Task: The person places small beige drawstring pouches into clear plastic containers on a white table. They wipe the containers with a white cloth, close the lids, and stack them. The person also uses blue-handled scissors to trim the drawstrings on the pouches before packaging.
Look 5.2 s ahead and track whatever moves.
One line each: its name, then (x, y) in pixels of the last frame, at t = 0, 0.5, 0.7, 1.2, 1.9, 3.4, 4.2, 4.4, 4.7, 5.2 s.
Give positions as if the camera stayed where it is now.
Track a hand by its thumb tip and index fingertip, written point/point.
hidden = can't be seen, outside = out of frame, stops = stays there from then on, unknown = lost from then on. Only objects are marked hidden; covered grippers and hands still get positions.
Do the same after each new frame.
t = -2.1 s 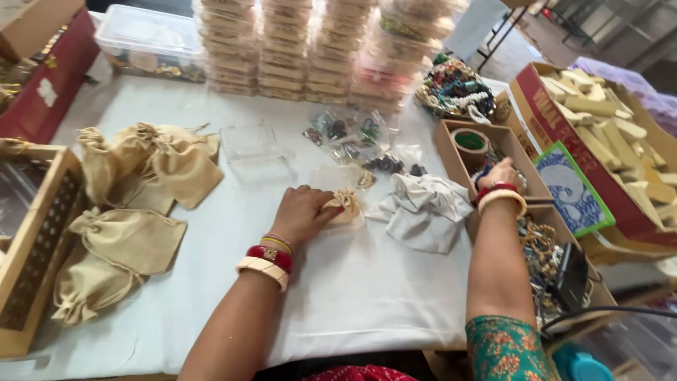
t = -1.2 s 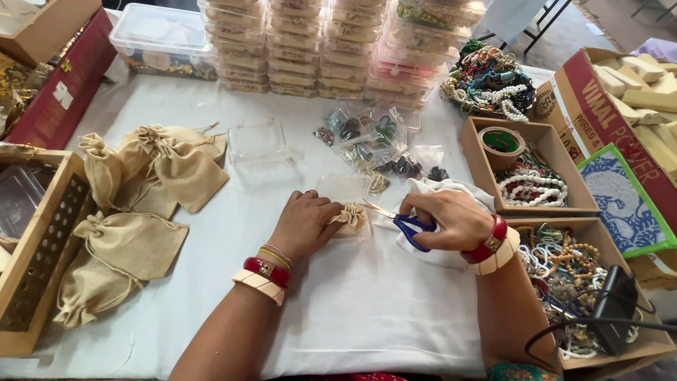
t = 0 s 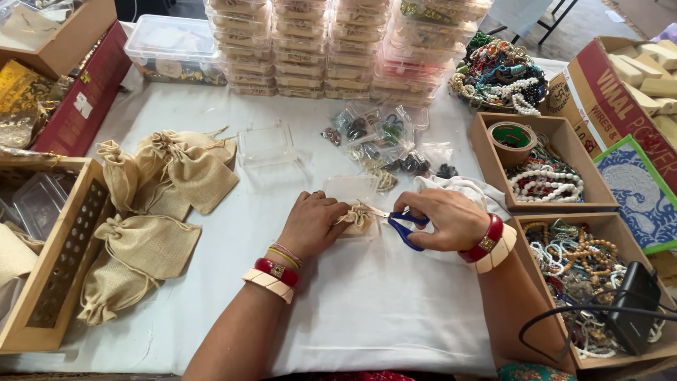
blue-handled scissors: (397, 220) (407, 208) (438, 192) hidden hidden (479, 204) stops
left hand: (346, 223)/(347, 214) (346, 223)/(344, 213) (347, 226)/(353, 207) (347, 229)/(356, 210) (343, 231)/(351, 213) (333, 248)/(330, 212) (335, 239)/(328, 232) (334, 235)/(326, 229) (343, 231)/(339, 219) (340, 230)/(328, 218)
right hand: (412, 236)/(402, 208) (416, 221)/(404, 199) (448, 209)/(450, 184) (414, 197)/(410, 189) (449, 170)/(441, 163) (360, 240)/(358, 212) (368, 233)/(366, 223) (368, 236)/(363, 226) (365, 238)/(365, 225) (360, 226)/(364, 210)

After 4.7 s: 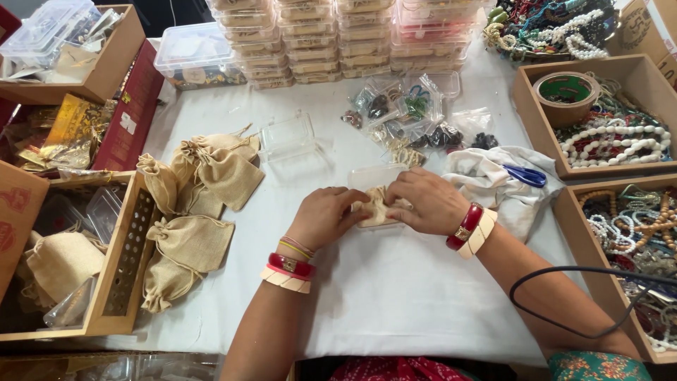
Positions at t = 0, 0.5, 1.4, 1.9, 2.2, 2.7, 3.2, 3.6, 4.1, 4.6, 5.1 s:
small beige drawstring pouch: (373, 207) (375, 206) (382, 194) (389, 192) (377, 197) (375, 198) (370, 194) (369, 204) (373, 206) (376, 205) (368, 203)
left hand: (367, 214)/(364, 202) (367, 212)/(355, 201) (374, 231)/(363, 195) (369, 229)/(368, 175) (367, 220)/(368, 192) (361, 221)/(366, 206) (365, 204)/(356, 202) (363, 199)/(354, 202) (366, 201)/(362, 192) (362, 204)/(360, 193) (360, 203)/(359, 189)
right hand: (391, 219)/(391, 206) (386, 208)/(391, 191) (394, 195)/(399, 184) (412, 197)/(411, 189) (397, 211)/(401, 203) (388, 221)/(390, 209) (388, 200)/(391, 192) (383, 207)/(370, 186) (386, 210)/(384, 191) (401, 194)/(396, 182) (379, 211)/(370, 184)

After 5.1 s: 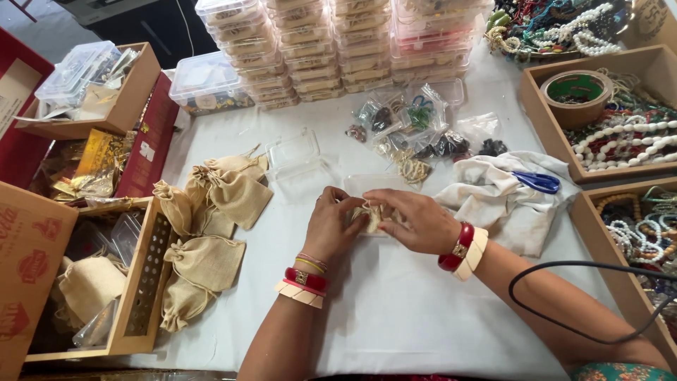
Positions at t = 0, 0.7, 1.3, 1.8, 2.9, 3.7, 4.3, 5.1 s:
small beige drawstring pouch: (371, 217) (370, 220) (374, 218) (373, 220) (376, 223) (386, 224) (380, 224) (368, 219)
left hand: (365, 217)/(363, 204) (355, 216)/(355, 210) (355, 219)/(350, 216) (364, 228)/(350, 220) (369, 217)/(371, 208) (382, 224)/(378, 204) (378, 227)/(374, 207) (377, 226)/(327, 171)
right hand: (381, 225)/(370, 199) (386, 224)/(375, 216) (386, 221)/(381, 207) (385, 220)/(381, 214) (388, 220)/(390, 210) (390, 218)/(385, 209) (392, 210)/(398, 209) (390, 203)/(388, 170)

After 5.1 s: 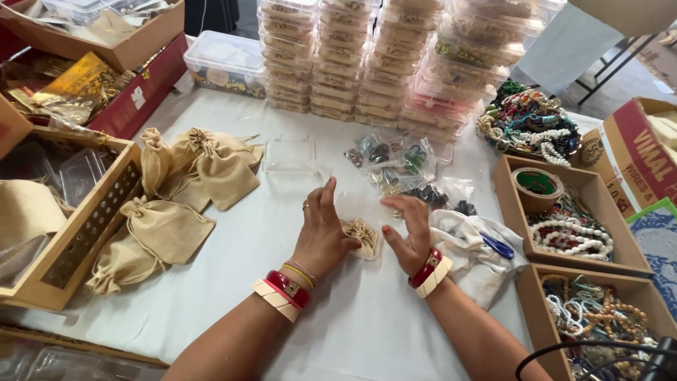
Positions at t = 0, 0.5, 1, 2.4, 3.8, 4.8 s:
small beige drawstring pouch: (360, 236) (353, 236) (354, 237) (360, 225) (364, 248) (359, 221)
clear hinged plastic container: (360, 236) (352, 238) (354, 239) (360, 225) (364, 249) (359, 221)
clear hinged plastic container: (291, 167) (291, 167) (291, 167) (291, 167) (291, 171) (303, 177)
left hand: (359, 247)/(335, 181) (338, 257)/(347, 233) (338, 256)/(342, 237) (353, 235)/(347, 212) (312, 200)/(312, 193) (306, 205)/(299, 197)
right hand: (385, 226)/(390, 197) (370, 253)/(369, 245) (362, 265)/(367, 244) (368, 240)/(374, 217) (376, 274)/(367, 222) (365, 241)/(361, 199)

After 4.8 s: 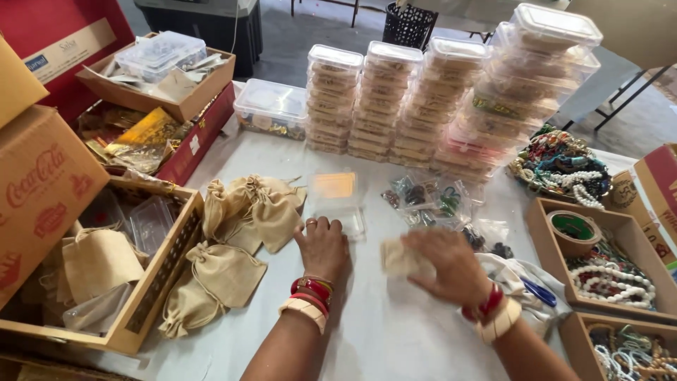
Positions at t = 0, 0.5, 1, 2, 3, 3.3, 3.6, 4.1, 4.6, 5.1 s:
small beige drawstring pouch: (403, 258) (364, 167) (361, 163) (373, 163) stops
clear hinged plastic container: (403, 258) (364, 167) (361, 163) (373, 163) stops
clear hinged plastic container: (336, 207) (330, 211) (330, 210) (385, 243) (405, 254) (401, 259) (405, 261) (425, 288) stops
white wiping cloth: (521, 294) (521, 294) (521, 294) (502, 298) (526, 298) (531, 303) (530, 301) (508, 274) (496, 276) (511, 289)
left hand: (344, 237)/(337, 229) (348, 236)/(335, 226) (349, 234)/(336, 224) (387, 270)/(368, 218) (397, 294)/(393, 232) (385, 298)/(393, 234) (397, 304)/(391, 237) (400, 312)/(398, 246) (404, 319)/(395, 271) (408, 323)/(395, 273)
right hand: (408, 278)/(405, 236) (366, 179)/(366, 159) (367, 177)/(372, 157) (473, 286)/(468, 263) (415, 301)/(411, 278) (432, 310)/(430, 297) (449, 310)/(454, 296) (477, 254)/(490, 248) (415, 285)/(408, 259) (415, 285)/(441, 281)

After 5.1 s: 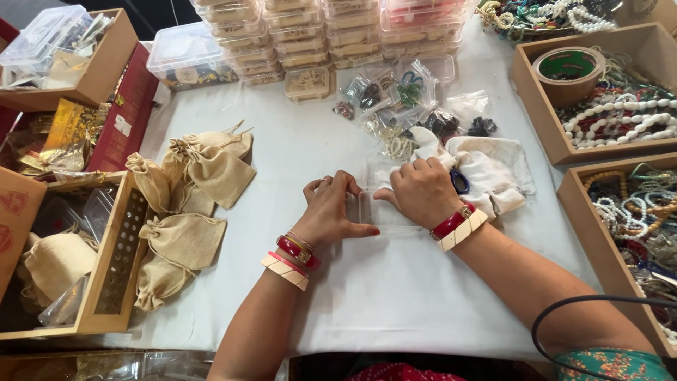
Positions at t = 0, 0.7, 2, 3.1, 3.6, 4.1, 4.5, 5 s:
clear hinged plastic container: (389, 199) (356, 168) (339, 161) (353, 163) (360, 176) (367, 184) (346, 153) (337, 168)
white wiping cloth: (465, 173) (449, 151) (456, 169) (445, 145) (437, 172) (441, 173) (438, 168) (438, 167)
left hand: (375, 237)/(354, 192) (326, 167)/(336, 180) (293, 171)/(307, 174) (315, 168)/(324, 171) (360, 188)/(348, 150) (378, 212)/(359, 163) (359, 191)/(320, 141) (336, 182)/(305, 150)
right hand: (376, 198)/(405, 185) (449, 116)/(430, 122) (405, 151)/(399, 144) (468, 112)/(444, 124) (394, 185)/(372, 181) (375, 196)/(366, 182) (377, 201)/(368, 188) (437, 144)/(423, 134)

